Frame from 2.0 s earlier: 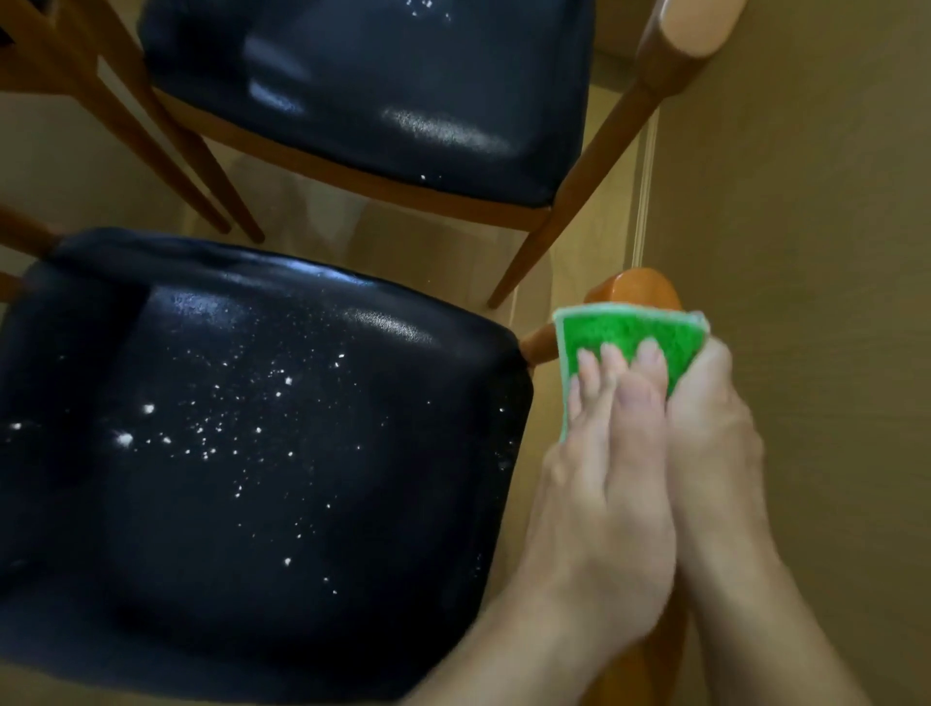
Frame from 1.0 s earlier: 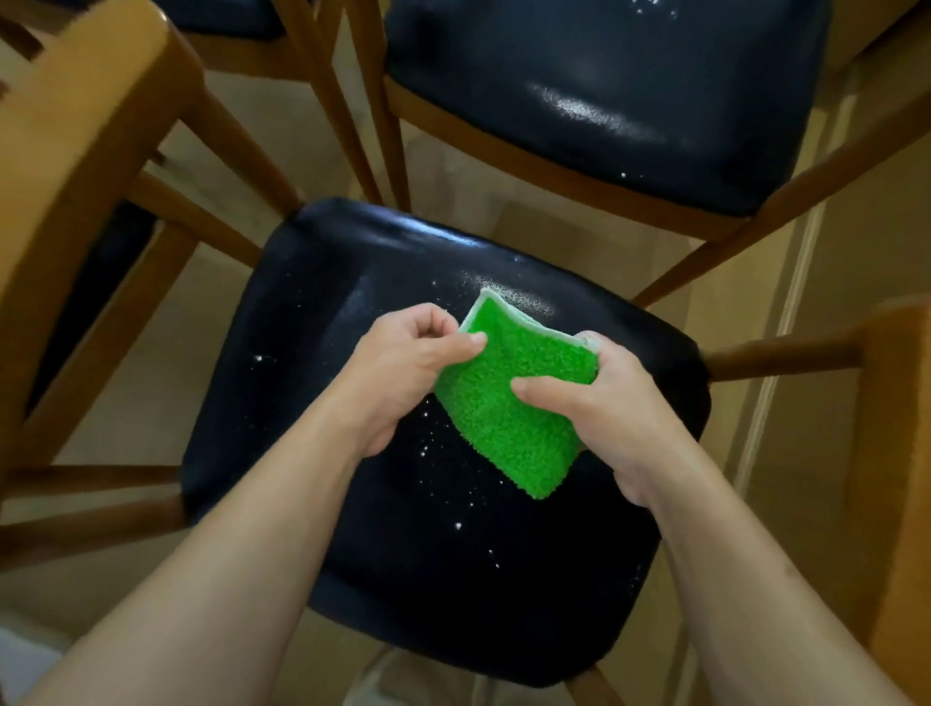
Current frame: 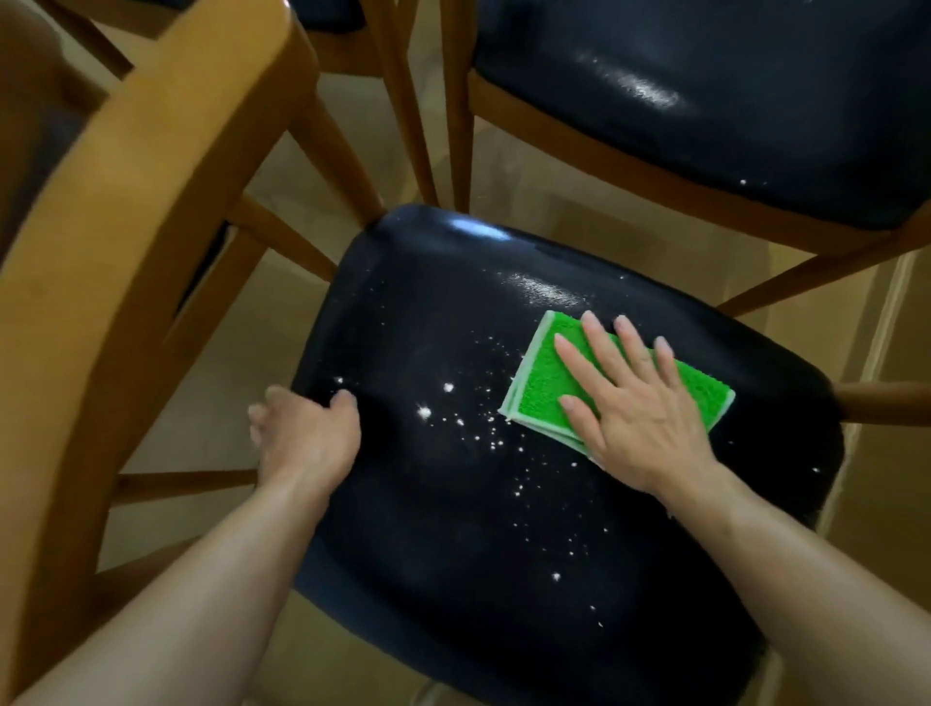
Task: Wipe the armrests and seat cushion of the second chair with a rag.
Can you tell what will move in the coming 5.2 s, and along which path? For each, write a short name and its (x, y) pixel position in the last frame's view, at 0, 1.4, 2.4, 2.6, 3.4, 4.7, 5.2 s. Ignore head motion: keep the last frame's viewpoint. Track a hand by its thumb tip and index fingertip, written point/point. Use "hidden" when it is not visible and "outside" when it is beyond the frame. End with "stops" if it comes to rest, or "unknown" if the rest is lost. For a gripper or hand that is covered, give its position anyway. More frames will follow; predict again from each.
green rag with white trim: (614, 393) (440, 430) (446, 448) (481, 284) (370, 408) (384, 370) (426, 317)
left hand: (342, 391)/(278, 386) (387, 574)/(292, 425) (386, 575)/(287, 426) (383, 577)/(292, 428) (389, 574)/(294, 441) (384, 579)/(290, 432) (388, 577)/(289, 431)
right hand: (567, 394)/(567, 335) (387, 457)/(388, 390) (403, 485)/(384, 424) (437, 299)/(440, 238) (323, 447)/(297, 402) (338, 401)/(334, 348) (377, 333)/(386, 277)

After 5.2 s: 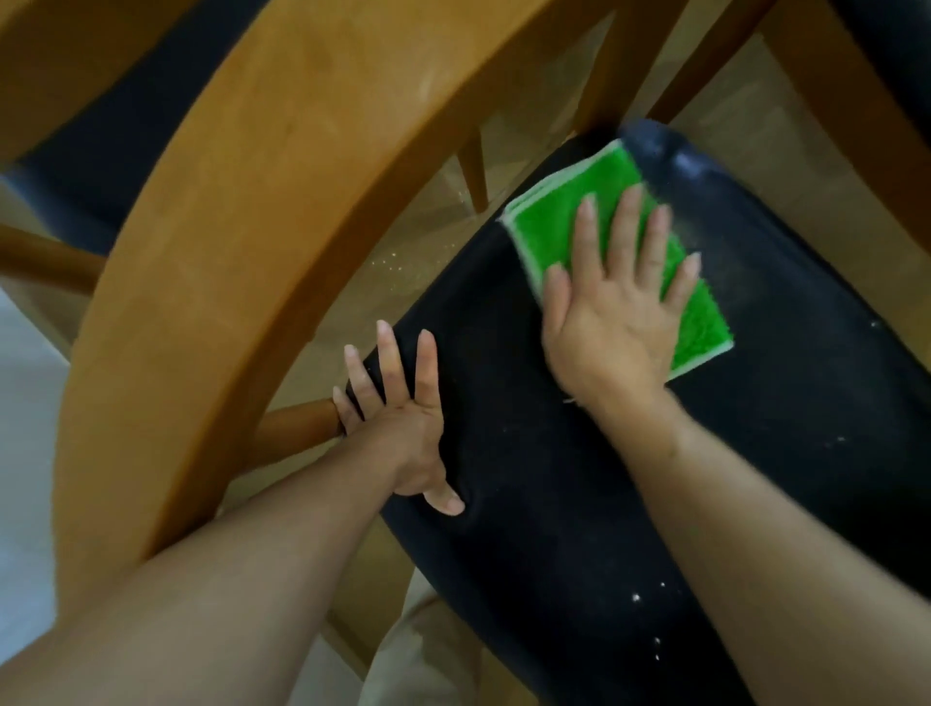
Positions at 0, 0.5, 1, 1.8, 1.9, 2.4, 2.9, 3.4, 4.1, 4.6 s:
green rag with white trim: (618, 269) (604, 333) (478, 415) (445, 372) (441, 350) (541, 596) (523, 578) (736, 370) (776, 445) (743, 440)
left hand: (456, 514)/(416, 331) (462, 497)/(388, 371) (196, 559)/(43, 415) (253, 382)/(68, 291) (252, 384)/(65, 298) (251, 385)/(45, 291) (264, 381)/(47, 280) (547, 419)/(497, 300) (499, 503)/(465, 332) (495, 496)/(465, 332)
right hand: (556, 265)/(590, 201) (552, 338)/(564, 268) (421, 446)/(399, 386) (370, 399)/(362, 336) (358, 364)/(366, 303) (524, 657)/(480, 600) (492, 631)/(461, 563) (684, 412)/(732, 342) (708, 467)/(776, 417) (700, 470)/(738, 411)

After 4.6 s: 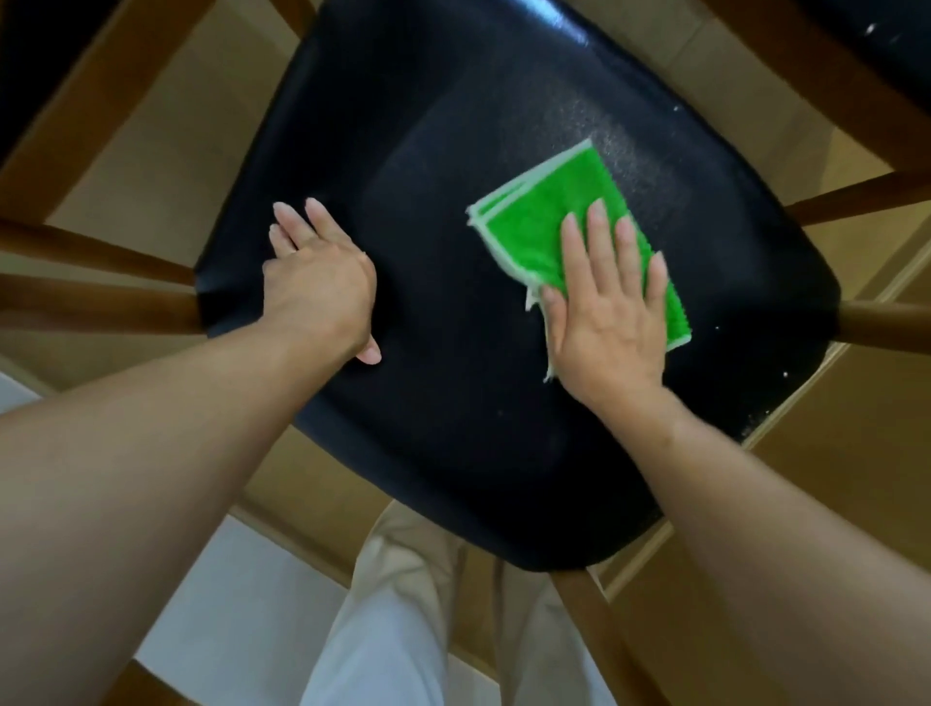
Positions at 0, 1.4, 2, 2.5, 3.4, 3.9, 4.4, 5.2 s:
green rag with white trim: (579, 255) (577, 220) (628, 116) (619, 153) (777, 347) (782, 354) (603, 504) (516, 455)
left hand: (372, 361)/(299, 199) (378, 359)/(304, 198) (374, 358)/(303, 198) (375, 360)/(302, 200) (384, 360)/(306, 196) (463, 327)/(431, 192) (464, 326)/(428, 195) (468, 296)/(411, 194)
right hand: (546, 292)/(573, 229) (529, 260)/(543, 188) (585, 66)/(632, 39) (581, 163)/(609, 101) (740, 362)/(803, 362) (801, 330)/(847, 338) (637, 502)/(637, 535) (440, 453)/(513, 416)

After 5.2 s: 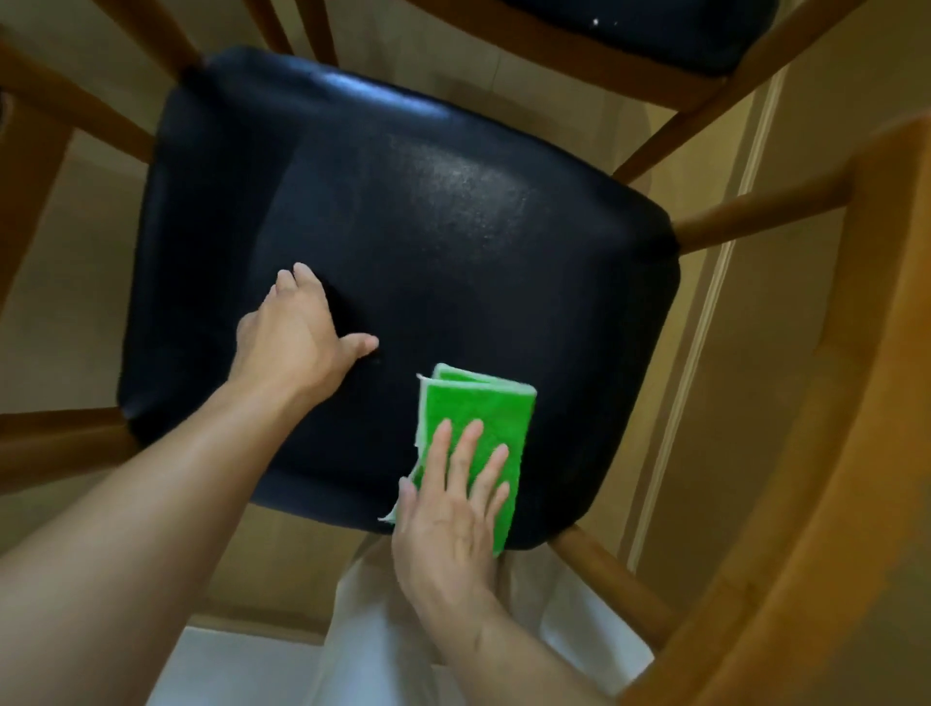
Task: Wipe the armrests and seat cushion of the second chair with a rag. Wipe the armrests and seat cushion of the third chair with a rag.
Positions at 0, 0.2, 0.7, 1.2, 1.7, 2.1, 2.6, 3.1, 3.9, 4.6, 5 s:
green rag with white trim: (468, 451) (392, 358) (310, 443) (520, 284) (588, 569) (785, 561) hidden hidden outside outside outside
left hand: (372, 331)/(290, 264) (310, 331)/(258, 306) (131, 412)/(104, 397) (368, 482)/(358, 505) (655, 520)/(613, 533) (634, 574)/(643, 567) outside/(808, 293) unknown
right hand: (402, 477)/(453, 419) (347, 402)/(341, 346) (299, 513)/(242, 491) (501, 331)/(471, 275) (608, 520)/(540, 536) outside/(899, 478) unknown

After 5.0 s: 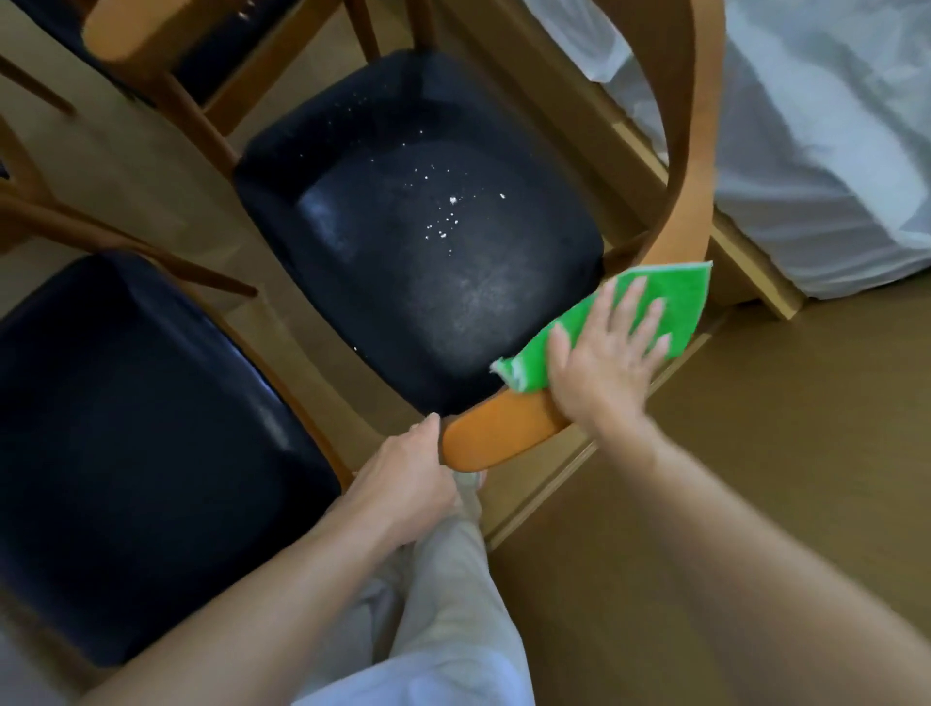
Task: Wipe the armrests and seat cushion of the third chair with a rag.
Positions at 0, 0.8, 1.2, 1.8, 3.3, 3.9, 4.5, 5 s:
green rag with white trim: (611, 323) (632, 285) (547, 385) (655, 280) (682, 171) (656, 252) (664, 221) (656, 245)
left hand: (445, 458)/(437, 408) (440, 447)/(459, 449) (495, 387)/(494, 367) (584, 299)/(586, 301) (611, 286)/(605, 322) (606, 293)/(593, 323) (611, 286)/(602, 323) (605, 289)/(601, 326)
right hand: (560, 325)/(616, 282) (618, 280)/(706, 276) (512, 383)/(602, 388) (653, 283)/(652, 286) (688, 154)/(678, 176) (647, 240)/(677, 255) (658, 213)/(694, 218) (638, 236)/(686, 241)

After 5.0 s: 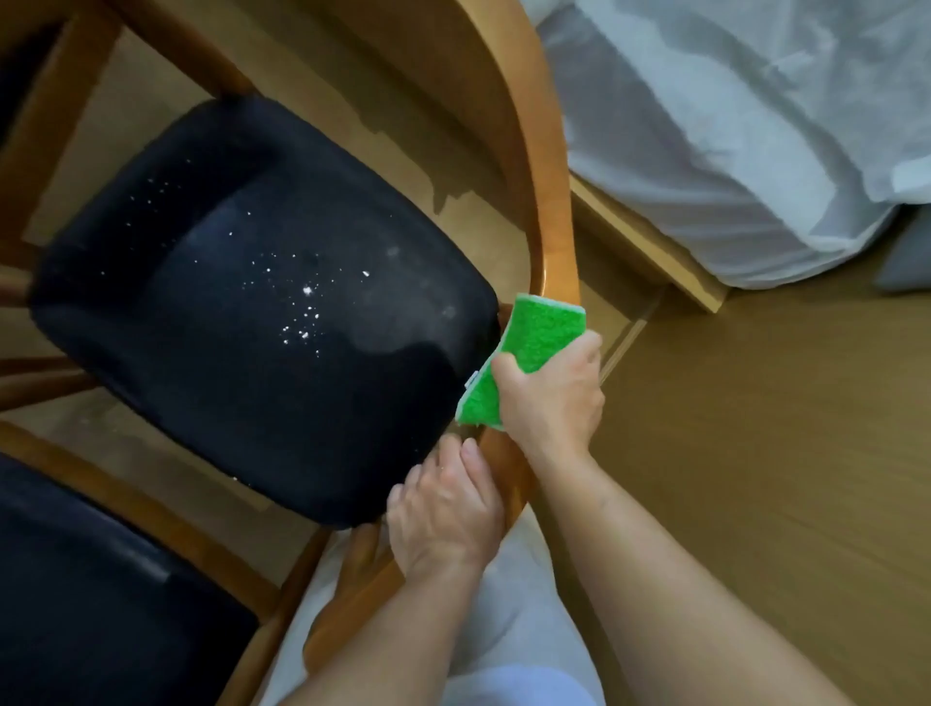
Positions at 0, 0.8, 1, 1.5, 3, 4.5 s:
green rag with white trim: (527, 354) (536, 240) (512, 135) (505, 89) (451, 15) outside
left hand: (464, 441)/(475, 464) (501, 308)/(519, 333) (507, 302)/(526, 333) (506, 307)/(527, 333) (540, 80)/(528, 124) (467, 9)/(458, 73)
right hand: (504, 348)/(560, 343) (519, 248)/(541, 227) (494, 149)/(536, 93) (491, 113)/(525, 77) (429, 35)/(461, 7) outside

